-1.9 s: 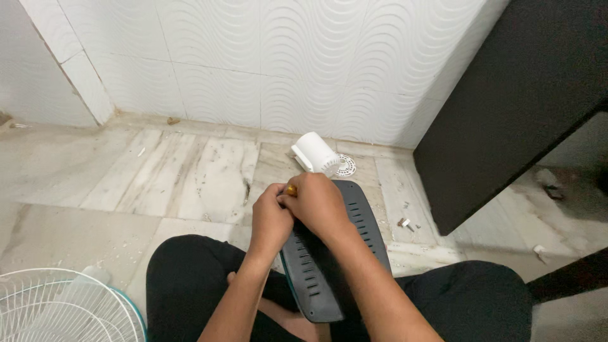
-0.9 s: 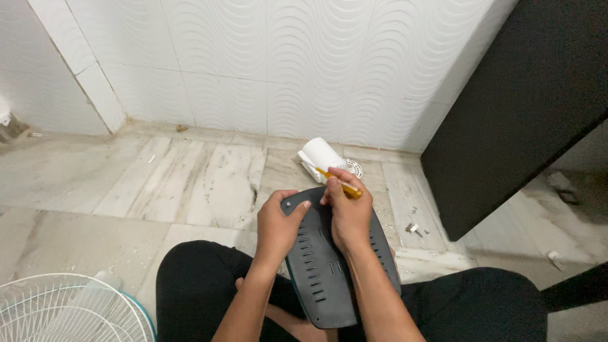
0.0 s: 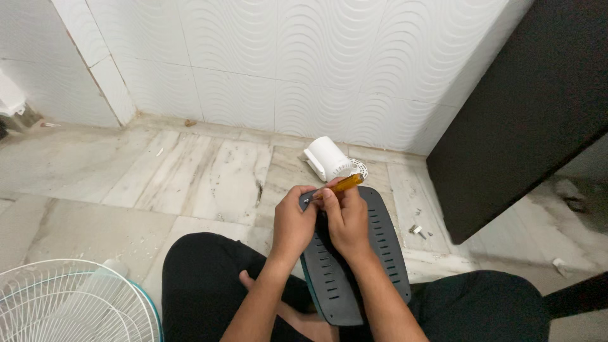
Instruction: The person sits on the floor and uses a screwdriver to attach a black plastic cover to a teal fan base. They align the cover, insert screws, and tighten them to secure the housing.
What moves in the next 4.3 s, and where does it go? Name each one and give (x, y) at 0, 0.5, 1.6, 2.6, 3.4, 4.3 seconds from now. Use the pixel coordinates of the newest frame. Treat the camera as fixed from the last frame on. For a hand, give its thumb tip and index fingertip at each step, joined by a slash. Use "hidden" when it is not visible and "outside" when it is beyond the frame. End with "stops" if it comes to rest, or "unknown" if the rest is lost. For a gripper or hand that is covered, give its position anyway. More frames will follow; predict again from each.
black vented cover on teal fan base: (353, 255) (354, 255) (354, 256) (351, 257) (345, 252) (341, 262)
yellow-handled screwdriver: (337, 187) (337, 190) (336, 191) (367, 185) (390, 207) (396, 217)
left hand: (315, 198)/(313, 189) (315, 198)/(303, 191) (316, 199)/(309, 198) (312, 199)/(301, 202) (296, 193)/(295, 197) (286, 196)/(287, 201)
right hand: (327, 189)/(327, 186) (327, 192)/(324, 188) (330, 200)/(362, 169) (356, 192)/(395, 167) (395, 195)/(382, 196) (404, 204)/(391, 202)

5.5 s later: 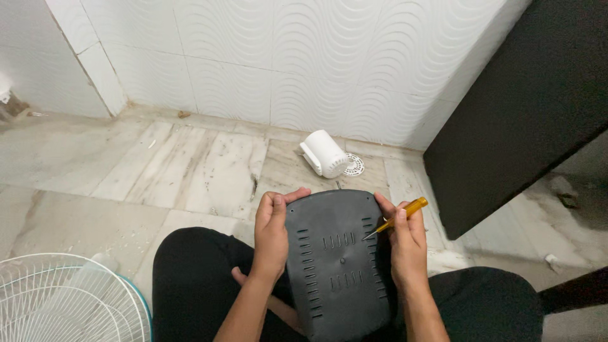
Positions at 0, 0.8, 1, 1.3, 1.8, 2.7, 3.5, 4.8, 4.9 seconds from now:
left hand: (277, 193)/(293, 203) (303, 201)/(301, 205) (304, 201)/(300, 206) (306, 202)/(298, 206) (314, 201)/(307, 200) (287, 189)/(289, 190) (298, 193)/(291, 172) (285, 190)/(274, 160) (283, 191)/(276, 162)

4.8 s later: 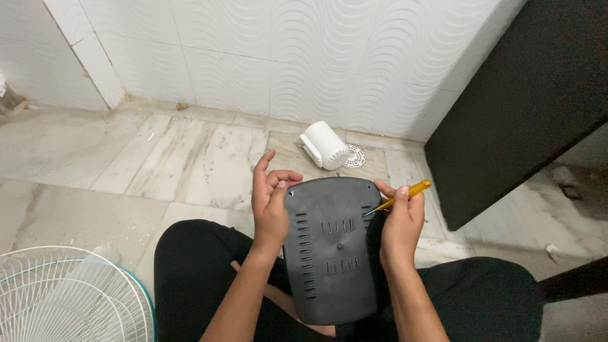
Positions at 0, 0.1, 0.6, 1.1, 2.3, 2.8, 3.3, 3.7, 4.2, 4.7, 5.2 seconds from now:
yellow-handled screwdriver: (397, 199) (399, 200) (398, 199) (396, 195) hidden outside (355, 296) (426, 218) (427, 244) stops
small silver screw: (292, 193) (292, 193) (293, 193) (309, 295) hidden hidden hidden hidden hidden hidden hidden
left hand: (284, 181)/(273, 151) (282, 182)/(275, 153) (289, 190)/(296, 191) (291, 191)/(299, 189) (294, 185)/(306, 181) (288, 178)/(300, 178) (293, 184)/(311, 187) (290, 186)/(308, 189) (279, 187)/(304, 179) (271, 178)/(307, 180) (264, 177)/(309, 181)
right hand: (405, 187)/(395, 191) (406, 188)/(396, 193) (406, 187)/(396, 193) (403, 183)/(395, 192) outside outside unknown

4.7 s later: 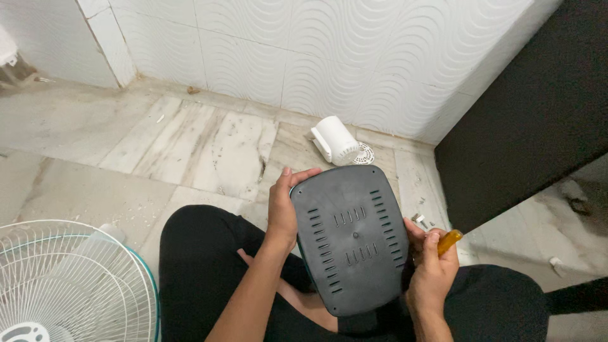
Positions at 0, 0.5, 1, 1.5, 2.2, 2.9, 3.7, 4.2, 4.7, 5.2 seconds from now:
yellow-handled screwdriver: (442, 246) (440, 248) (436, 256) (438, 257) (435, 262) (433, 256) (432, 259) (424, 257) (421, 259) (417, 261)
left hand: (285, 168)/(321, 173) (280, 166)/(322, 174) (283, 168)/(323, 175) (287, 167)/(325, 175) (282, 160)/(324, 175) (297, 188)/(318, 165) (298, 183)/(320, 171) (322, 197)/(323, 174) (320, 193)/(317, 177) (330, 203)/(325, 175)
right hand: (436, 231)/(424, 231) (433, 233)/(422, 236) (429, 240)/(420, 242) (430, 242)/(422, 242) (424, 246)/(417, 249) (427, 240)/(418, 243) (422, 242)/(410, 241) (413, 242)/(407, 243) (410, 245)/(405, 242) (408, 244)/(403, 242)

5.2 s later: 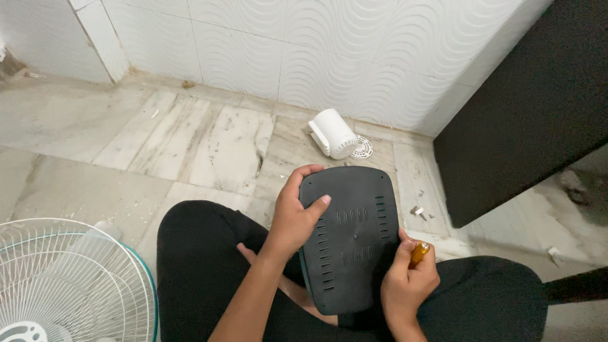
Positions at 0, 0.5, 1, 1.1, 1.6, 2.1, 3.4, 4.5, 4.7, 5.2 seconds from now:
black vented cover on teal fan base: (351, 238) (347, 240) (345, 245) (344, 245) (344, 244) (345, 242) (341, 231) stops
yellow-handled screwdriver: (417, 255) (427, 236) (357, 195) (343, 187) (320, 183) (312, 184) (334, 172) (340, 176) (336, 181) (335, 186)
left hand: (328, 198)/(323, 170) (322, 196)/(320, 173) (323, 198)/(320, 174) (323, 198)/(320, 174) (318, 197)/(318, 173) (318, 193)/(319, 172) (313, 184)/(308, 162) (321, 185)/(319, 162) stops
right hand: (408, 238)/(402, 236) (412, 223)/(408, 227) (334, 192)/(333, 186) (323, 189)/(323, 183) (310, 190)/(313, 181) (306, 187)/(311, 181) (332, 173)/(329, 164) (329, 178)/(338, 166) (324, 180)/(337, 171) (316, 179)/(336, 181)

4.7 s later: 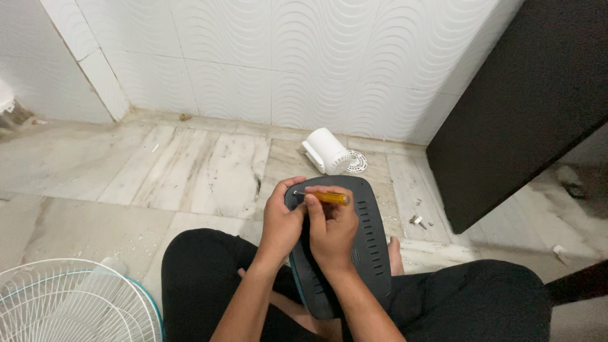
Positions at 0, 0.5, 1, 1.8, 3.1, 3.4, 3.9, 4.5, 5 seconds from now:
yellow-handled screwdriver: (323, 196) (321, 201) (328, 190) (332, 187) (320, 183) (318, 187) (317, 189) stops
right hand: (311, 196)/(323, 186) (303, 195)/(322, 196) (320, 186)/(321, 178) (315, 188)/(345, 167) (329, 189)/(337, 155) (325, 190)/(329, 164) (324, 193)/(333, 173) (319, 196)/(335, 185) (326, 196)/(335, 182)

